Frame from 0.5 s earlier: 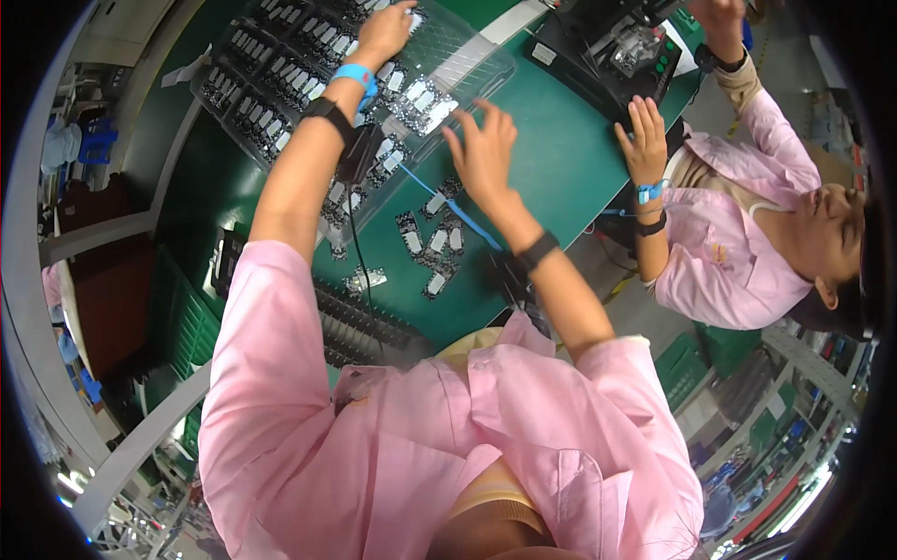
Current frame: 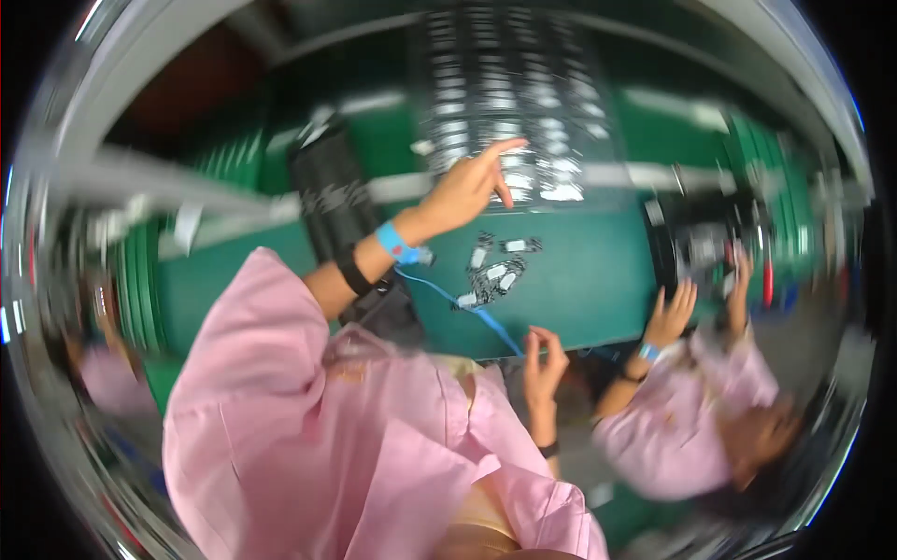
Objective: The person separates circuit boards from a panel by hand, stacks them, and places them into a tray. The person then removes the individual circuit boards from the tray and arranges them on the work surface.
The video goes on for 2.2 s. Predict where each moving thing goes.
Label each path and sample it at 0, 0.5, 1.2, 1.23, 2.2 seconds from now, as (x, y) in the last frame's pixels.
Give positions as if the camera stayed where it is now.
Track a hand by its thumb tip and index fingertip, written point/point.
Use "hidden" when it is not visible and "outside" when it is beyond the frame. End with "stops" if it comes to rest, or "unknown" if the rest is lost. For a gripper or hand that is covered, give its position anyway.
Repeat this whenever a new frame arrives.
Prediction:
left hand: (497, 175)/(516, 157) (317, 472)/(307, 458) (427, 331)/(420, 334) (429, 330)/(421, 331) (453, 458)/(458, 457)
right hand: (540, 335)/(540, 331) (536, 290)/(538, 283) (542, 291)/(541, 289) (545, 292)/(544, 290) (556, 411)/(563, 408)

